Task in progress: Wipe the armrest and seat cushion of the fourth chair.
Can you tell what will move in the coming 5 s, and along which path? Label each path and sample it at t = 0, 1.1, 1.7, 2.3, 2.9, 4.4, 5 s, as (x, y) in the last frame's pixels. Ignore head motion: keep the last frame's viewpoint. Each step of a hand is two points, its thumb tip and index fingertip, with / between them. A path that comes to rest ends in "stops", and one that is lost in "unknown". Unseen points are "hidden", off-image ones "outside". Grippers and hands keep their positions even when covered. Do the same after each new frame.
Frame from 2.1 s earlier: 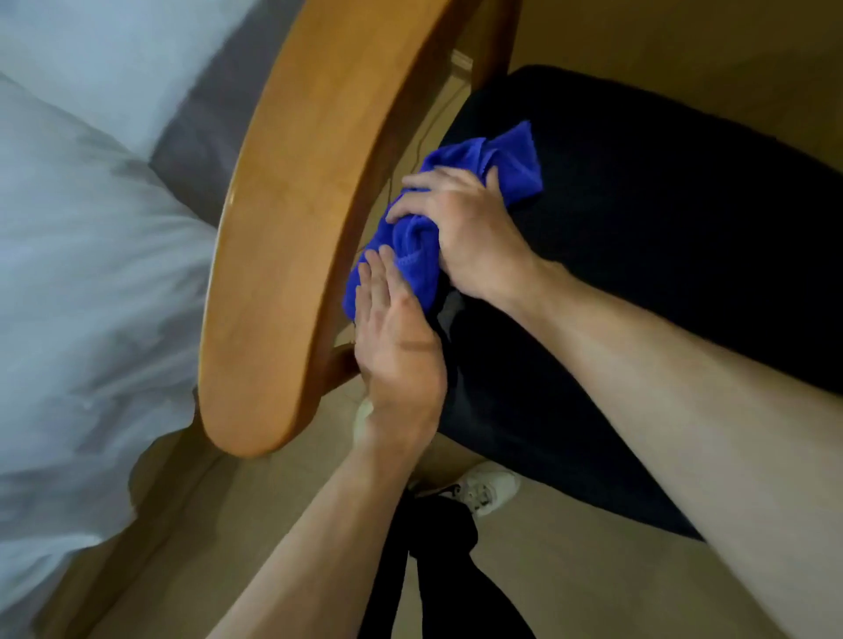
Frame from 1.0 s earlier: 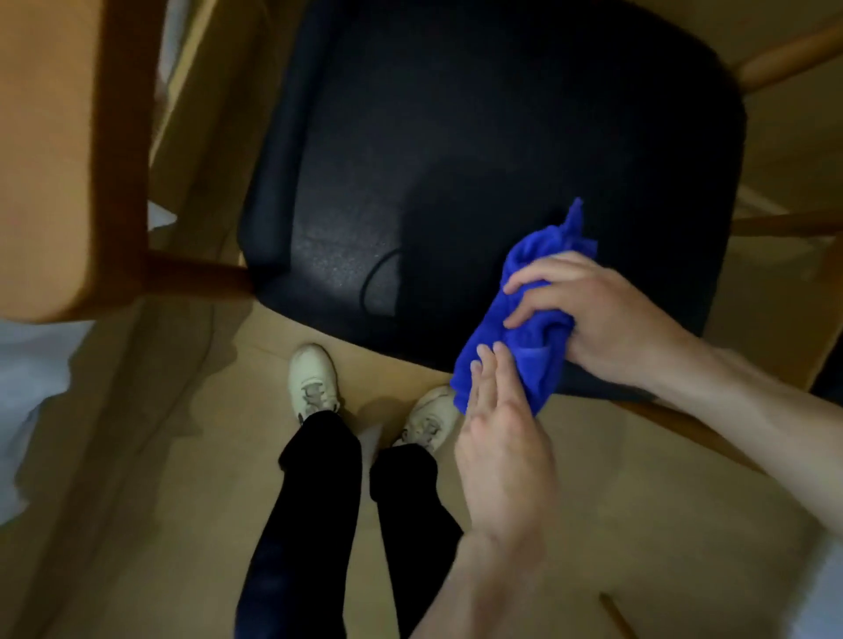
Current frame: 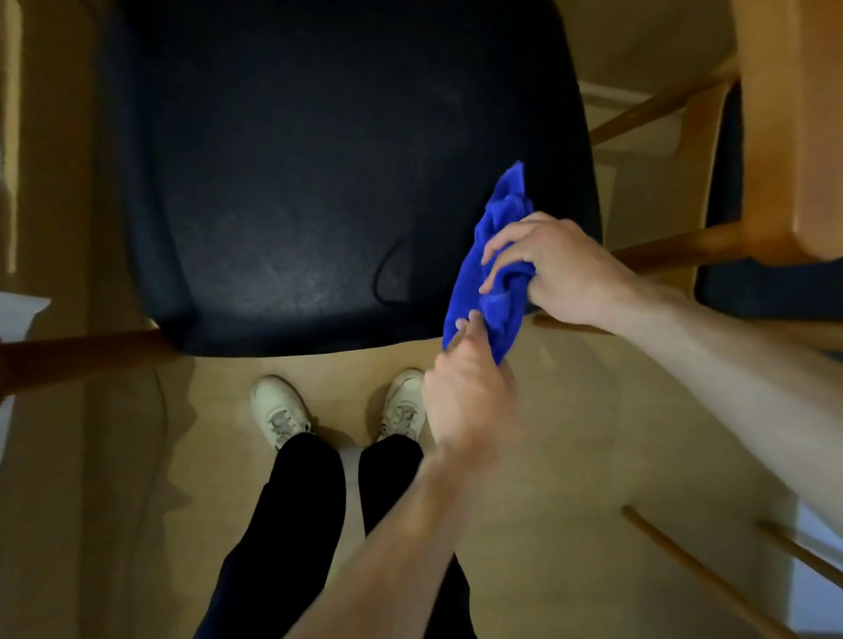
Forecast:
blue towel: (493, 267) (605, 276) (358, 289) (455, 169) (360, 99) outside outside
left hand: (488, 351)/(474, 309) (549, 248)/(597, 235) (308, 274)/(354, 236) (309, 149)/(314, 93) (217, 114)/(223, 66) outside outside
right hand: (534, 276)/(483, 281) (602, 312)/(630, 271) (366, 333)/(370, 308) (463, 135)/(558, 63) (354, 81)/outside outside outside

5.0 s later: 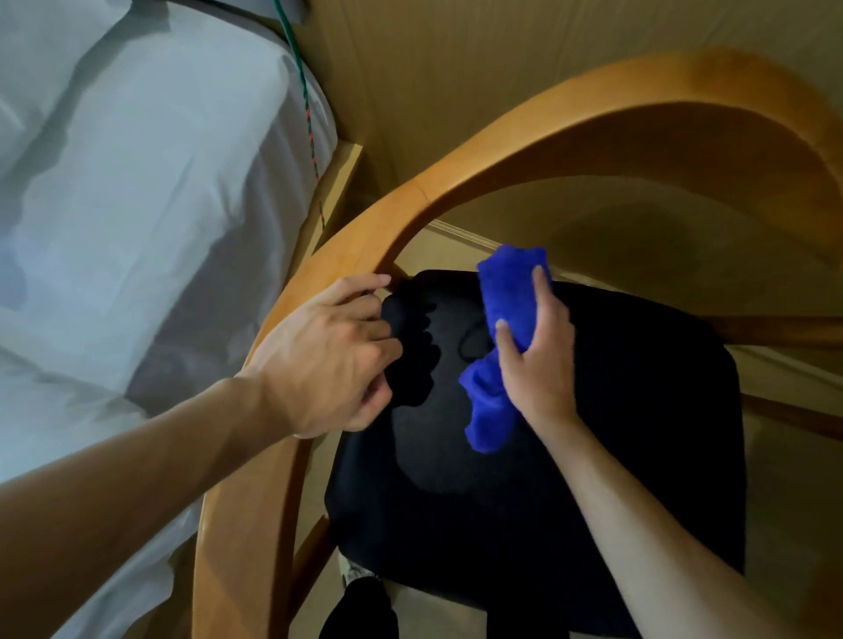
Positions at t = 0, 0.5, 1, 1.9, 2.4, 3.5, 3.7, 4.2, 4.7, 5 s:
blue towel: (504, 336) (411, 441) (475, 323) (421, 428) (718, 408) (716, 411) (661, 404) (641, 416) (541, 454) (737, 450)
left hand: (390, 373)/(370, 376) (392, 372)/(371, 377) (395, 369)/(373, 377) (385, 379)/(365, 372) (546, 429)/(567, 362) (462, 490)/(459, 424) (452, 498)/(447, 434) (421, 519)/(417, 446) (469, 527)/(466, 456) (529, 552)/(524, 483)
right hand: (501, 322)/(541, 269) (341, 435)/(345, 389) (460, 318)/(465, 269) (393, 449)/(370, 390) (715, 397)/(780, 353) (707, 406)/(753, 357) (629, 409)/(659, 360) (643, 434)/(651, 373) (550, 488)/(539, 428) (748, 432)/(787, 401)

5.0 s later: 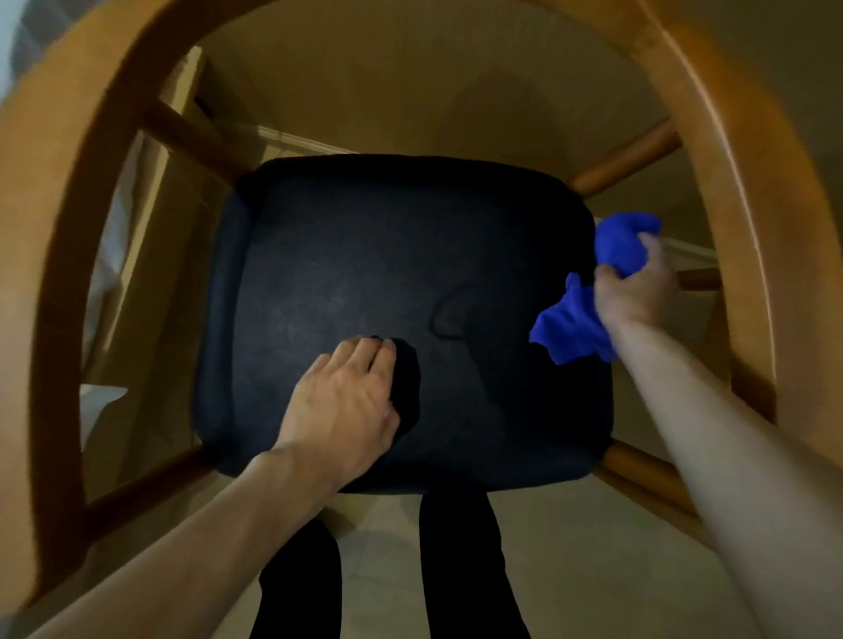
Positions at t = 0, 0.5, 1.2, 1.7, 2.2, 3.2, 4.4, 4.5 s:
blue towel: (593, 290) (581, 267) (323, 316) (306, 423) (249, 383) (432, 328) (420, 422) (452, 436)
left hand: (389, 411)/(381, 348) (406, 387)/(394, 333) (226, 446)/(205, 391) (228, 498)/(191, 435) (222, 535)/(207, 463) (298, 380)/(290, 329) (333, 357)/(332, 319) (355, 357)/(354, 320)
right hand: (598, 268)/(630, 232) (586, 253)/(617, 199) (332, 318)/(306, 246) (309, 470)/(245, 440) (246, 413)/(184, 384) (455, 348)/(426, 288) (400, 469)/(369, 413) (454, 474)/(432, 414)

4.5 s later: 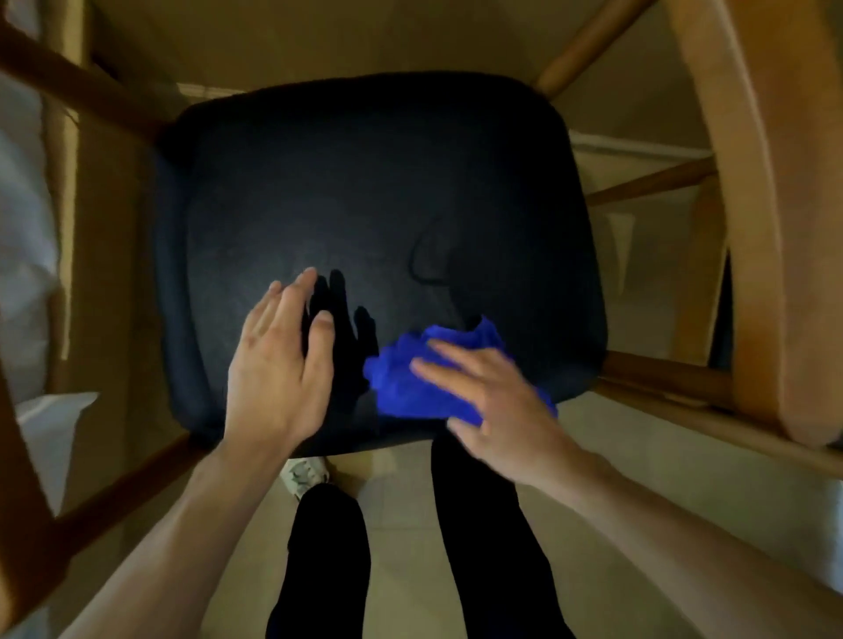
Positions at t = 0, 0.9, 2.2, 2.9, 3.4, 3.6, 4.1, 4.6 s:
blue towel: (441, 374) (575, 336) (566, 373) (172, 483) (224, 446) (205, 451) outside outside
left hand: (318, 309)/(310, 271) (416, 341)/(407, 301) (334, 435)/(321, 374) (145, 584)/(131, 523) (171, 554)/(134, 501) (153, 577)/(95, 530) (11, 558)/outside outside
right hand: (450, 413)/(416, 356) (554, 362)/(599, 304) (547, 417)/(585, 360) (159, 507)/(154, 441) (257, 472)/(197, 447) (211, 455)/(140, 402) outside outside

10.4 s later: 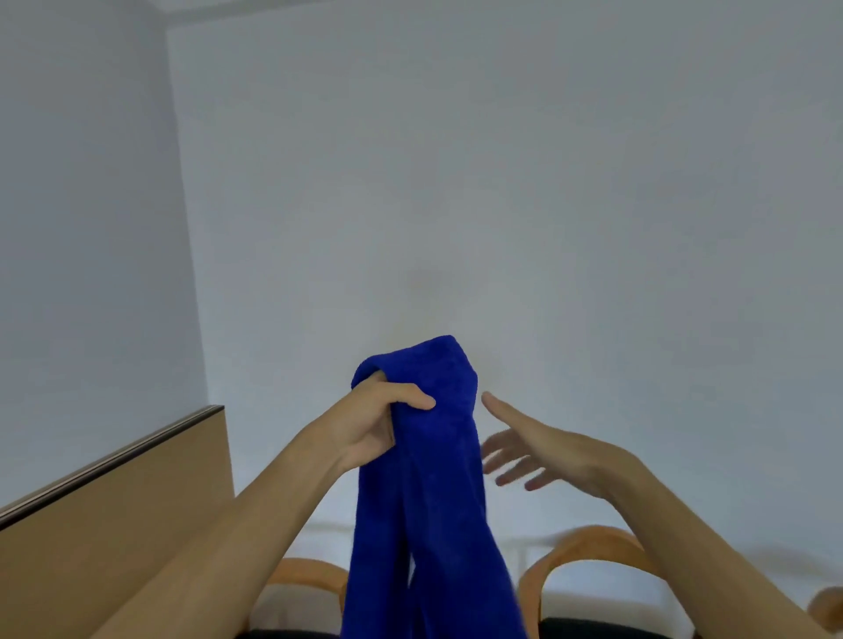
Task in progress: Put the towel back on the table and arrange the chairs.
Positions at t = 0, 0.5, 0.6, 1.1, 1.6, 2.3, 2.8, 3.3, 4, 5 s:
blue towel: (428, 487) (402, 475) (396, 483) (496, 502) outside outside outside outside outside outside
left hand: (441, 412)/(453, 382) (381, 394)/(399, 365) (388, 395)/(408, 370) (508, 423)/(520, 405) (813, 418)/(842, 404) outside outside outside outside outside
right hand: (487, 392)/(468, 462) (435, 375)/(427, 364) (432, 389)/(430, 372) (568, 426)/(552, 424) outside/(832, 436) outside outside outside outside outside

